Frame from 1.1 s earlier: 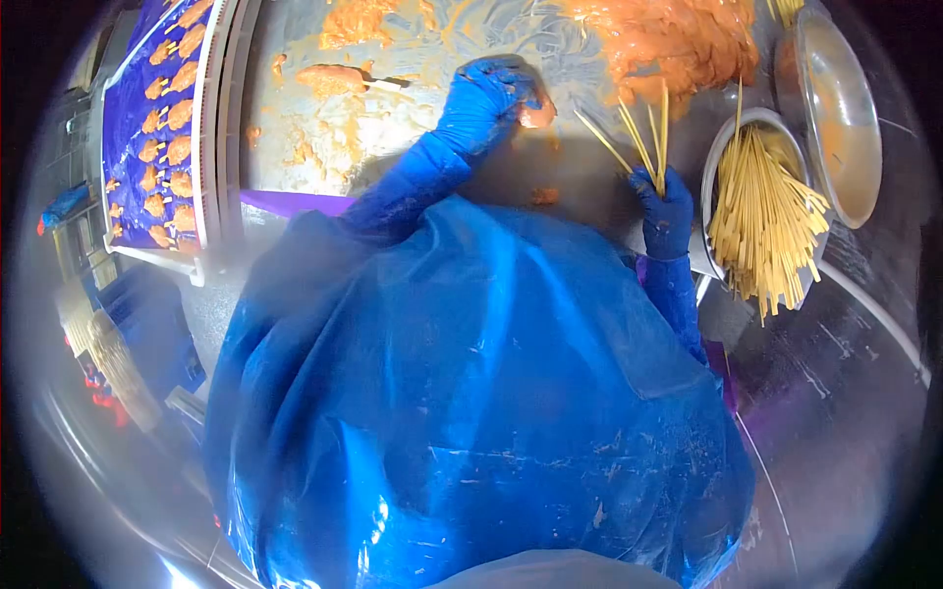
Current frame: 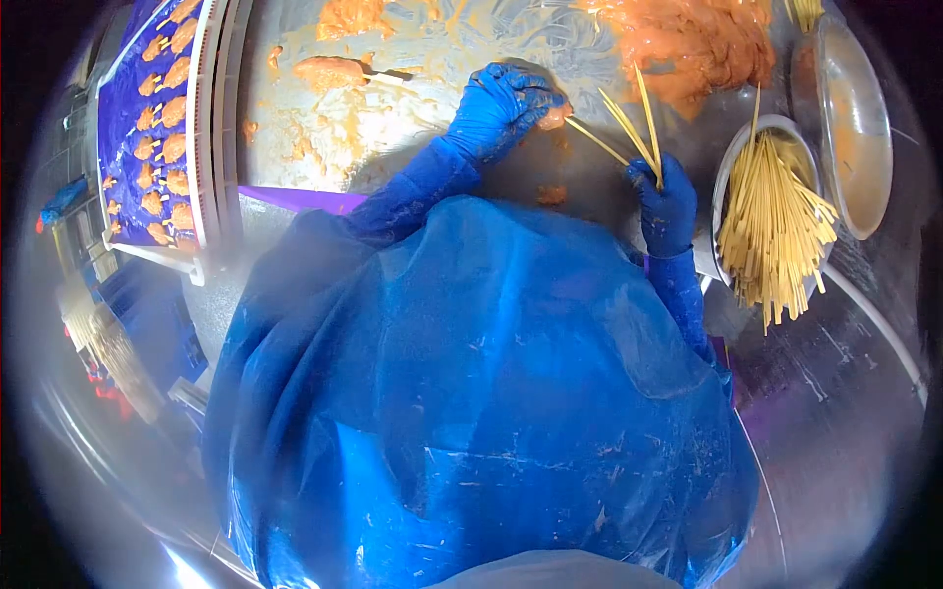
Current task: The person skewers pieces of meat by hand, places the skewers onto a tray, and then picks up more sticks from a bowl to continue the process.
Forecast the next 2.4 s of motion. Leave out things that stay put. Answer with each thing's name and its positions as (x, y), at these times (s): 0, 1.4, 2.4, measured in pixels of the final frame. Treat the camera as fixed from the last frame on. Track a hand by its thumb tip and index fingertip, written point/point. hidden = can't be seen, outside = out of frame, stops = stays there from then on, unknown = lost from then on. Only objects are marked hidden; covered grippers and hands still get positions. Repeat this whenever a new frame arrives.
piece of raw marinated meat: (551, 113) (543, 115) (519, 111)
small bunch of wooden skewer sticks: (639, 138) (625, 119) (602, 114)
left hand: (547, 113)/(563, 102) (529, 107)/(538, 96) (493, 100)/(501, 81)
right hand: (635, 172)/(643, 166) (626, 154)/(631, 147) (604, 140)/(618, 139)

